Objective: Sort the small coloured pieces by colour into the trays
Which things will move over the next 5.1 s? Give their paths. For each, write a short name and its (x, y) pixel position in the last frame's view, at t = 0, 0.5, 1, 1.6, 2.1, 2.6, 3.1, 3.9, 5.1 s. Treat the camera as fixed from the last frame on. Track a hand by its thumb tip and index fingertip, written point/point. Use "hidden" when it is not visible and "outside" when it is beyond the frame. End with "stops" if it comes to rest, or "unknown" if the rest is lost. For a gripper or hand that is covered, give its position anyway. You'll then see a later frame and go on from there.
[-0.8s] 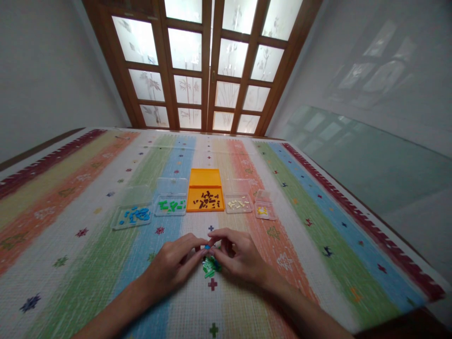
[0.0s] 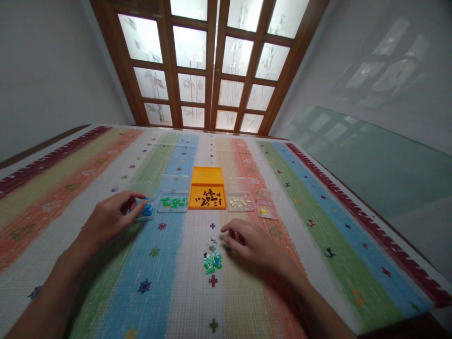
small blue piece: hidden (229, 248) (229, 248) (227, 250) (224, 244) (210, 252) (156, 202) hidden hidden
left hand: (147, 203)/(146, 200) (140, 204)/(143, 203) (153, 212)/(157, 209) (189, 245)/(196, 241) (194, 246)/(201, 241) (205, 258)/(209, 257) (153, 206)/(154, 205) (148, 203)/(148, 200) (201, 251)/(209, 246)
right hand: (227, 239)/(221, 236) (237, 249)/(230, 246) (238, 252)/(230, 249) (233, 253)/(226, 254) (228, 250)/(224, 250) (210, 259)/(209, 258) (221, 242)/(218, 244) (239, 247)/(234, 245) (210, 252)/(212, 250)

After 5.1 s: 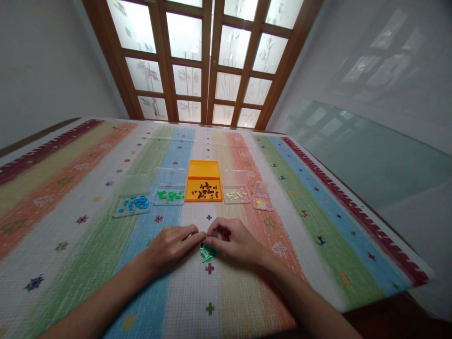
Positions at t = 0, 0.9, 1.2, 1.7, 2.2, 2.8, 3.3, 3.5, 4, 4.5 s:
small green piece: (206, 237) (169, 189) hidden hidden hidden hidden hidden hidden hidden hidden
small green piece: hidden hidden hidden (206, 235) (172, 195) hidden hidden hidden hidden hidden
small green piece: hidden hidden hidden hidden hidden hidden (206, 235) (206, 231) (169, 193) hidden
left hand: (197, 241)/(205, 236) (168, 191)/(169, 191) (190, 217)/(196, 212) (203, 237)/(205, 238) (171, 197)/(175, 197) (182, 212)/(190, 210) (204, 237)/(207, 238) (201, 231)/(205, 232) (167, 196)/(170, 195) (184, 216)/(191, 213)
right hand: (206, 241)/(208, 240) (222, 229)/(218, 231) (214, 229)/(214, 232) (206, 236)/(206, 241) (217, 229)/(214, 231) (221, 239)/(216, 237) (206, 235)/(206, 239) (209, 233)/(203, 235) (222, 236)/(214, 239) (224, 253)/(217, 250)

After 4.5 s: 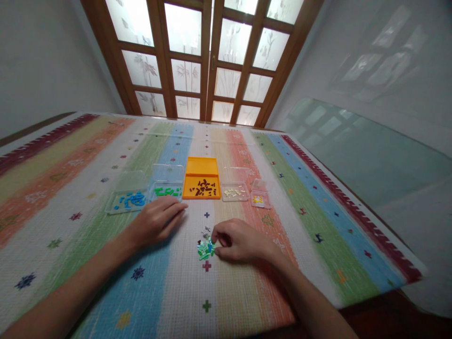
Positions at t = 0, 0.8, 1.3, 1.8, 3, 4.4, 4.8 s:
left hand: (181, 214)/(188, 211) (200, 239)/(203, 239) (198, 238)/(201, 238) (198, 238)/(201, 238) (198, 237)/(200, 238) (213, 233)/(214, 233) (211, 231)/(214, 230)
right hand: (221, 251)/(214, 248) (216, 240)/(213, 237) (217, 238)/(215, 234) (217, 236)/(214, 236) (216, 234)/(215, 234) (218, 232)/(216, 234) (223, 231)/(217, 231)

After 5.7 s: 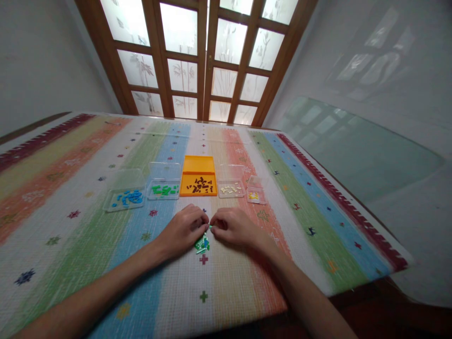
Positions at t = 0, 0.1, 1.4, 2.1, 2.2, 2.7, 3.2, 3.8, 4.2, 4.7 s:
small green piece: (210, 227) (210, 227) (204, 215) (171, 184) (171, 185) hidden hidden hidden hidden hidden
left hand: (207, 225)/(208, 227) (205, 224)/(207, 226) (200, 216)/(204, 215) (169, 185)/(172, 186) (169, 186)/(173, 187) (167, 187)/(171, 187) (167, 191)/(173, 190) (194, 239)/(200, 242) (193, 237)/(197, 241) (192, 228)/(197, 230)
right hand: (215, 230)/(211, 230) (216, 230)/(212, 231) (211, 215)/(208, 218) (213, 213)/(212, 218) (213, 213)/(212, 218) (213, 216)/(212, 219) (213, 223)/(209, 224) (212, 235)/(204, 235) (208, 231)/(200, 227) (205, 231)/(199, 230)

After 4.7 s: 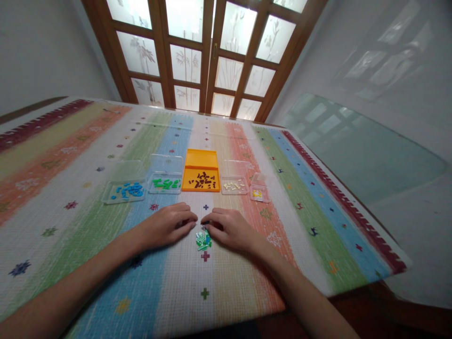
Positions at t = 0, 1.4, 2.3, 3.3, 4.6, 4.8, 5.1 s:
right hand: (207, 227)/(201, 226) (207, 227)/(207, 226) (207, 226)/(205, 228) (213, 222)/(206, 222) (216, 217)/(211, 218) stops

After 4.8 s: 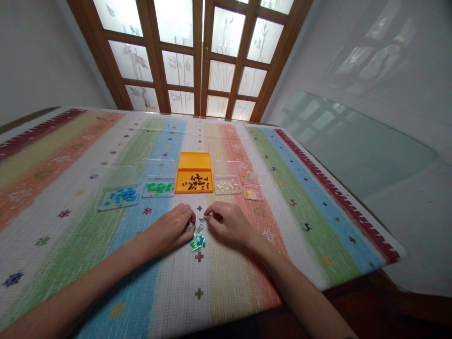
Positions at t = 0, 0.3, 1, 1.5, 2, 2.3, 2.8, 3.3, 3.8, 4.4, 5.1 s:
small black piece: hidden hidden (195, 225) (195, 225) (194, 224) (197, 212) (185, 181) hidden hidden hidden hidden
left hand: (194, 226)/(194, 227) (191, 227)/(193, 225) (179, 221)/(182, 225) stops
right hand: (209, 218)/(205, 220) (207, 220)/(203, 221) (197, 228)/(194, 224) (198, 227)/(194, 226) (196, 227)/(194, 225) (201, 214)/(198, 212) (186, 182)/(184, 181) (198, 184)/(194, 182) (209, 221)/(199, 221) (206, 223)/(202, 221) (205, 220)/(202, 220)

